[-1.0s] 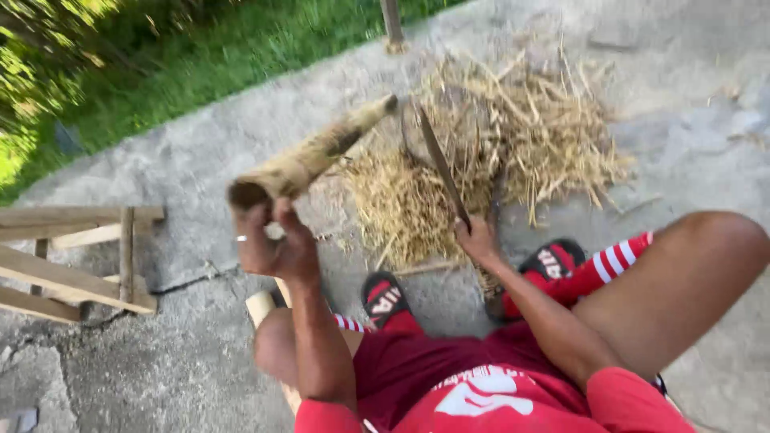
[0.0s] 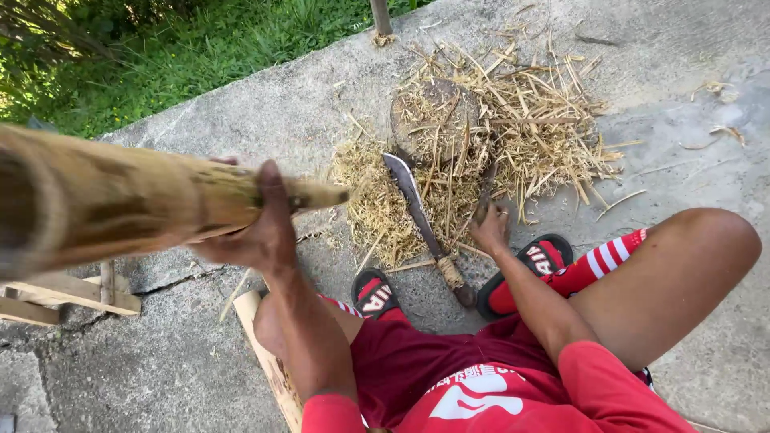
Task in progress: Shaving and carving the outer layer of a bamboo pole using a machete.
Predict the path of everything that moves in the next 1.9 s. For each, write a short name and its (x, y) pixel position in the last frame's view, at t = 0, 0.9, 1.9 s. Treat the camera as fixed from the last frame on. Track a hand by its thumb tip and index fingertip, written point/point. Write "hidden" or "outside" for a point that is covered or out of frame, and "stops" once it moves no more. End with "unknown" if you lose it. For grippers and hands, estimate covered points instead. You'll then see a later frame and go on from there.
bamboo pole: (180, 198) (408, 164) (414, 169)
machete with plain wooden handle: (486, 192) (525, 191) (441, 159)
left hand: (262, 170)/(171, 186) (414, 186)/(399, 140) (421, 186)/(404, 152)
right hand: (473, 221)/(487, 203) (516, 189)/(510, 185) (441, 159)/(448, 164)

